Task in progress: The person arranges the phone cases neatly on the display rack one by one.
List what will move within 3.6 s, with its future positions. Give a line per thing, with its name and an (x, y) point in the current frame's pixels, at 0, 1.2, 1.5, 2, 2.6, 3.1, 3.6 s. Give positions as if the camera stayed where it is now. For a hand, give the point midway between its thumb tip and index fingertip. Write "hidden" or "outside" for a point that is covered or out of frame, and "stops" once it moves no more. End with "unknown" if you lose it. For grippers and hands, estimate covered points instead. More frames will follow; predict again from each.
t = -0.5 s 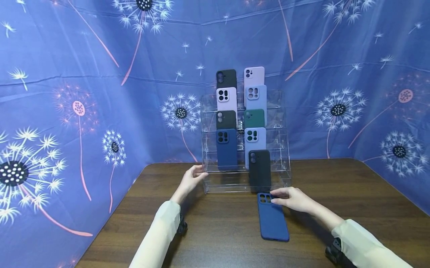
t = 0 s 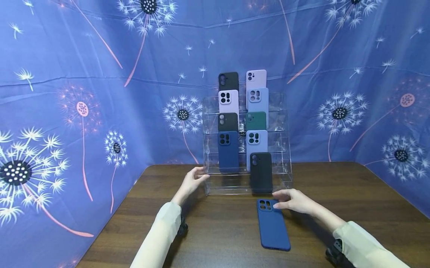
dark blue phone case: (273, 224) (271, 215) (265, 194) (245, 170) (231, 168) (229, 173) (230, 173)
right hand: (279, 202) (277, 191) (276, 172) (259, 152) (243, 152) (242, 156) unknown

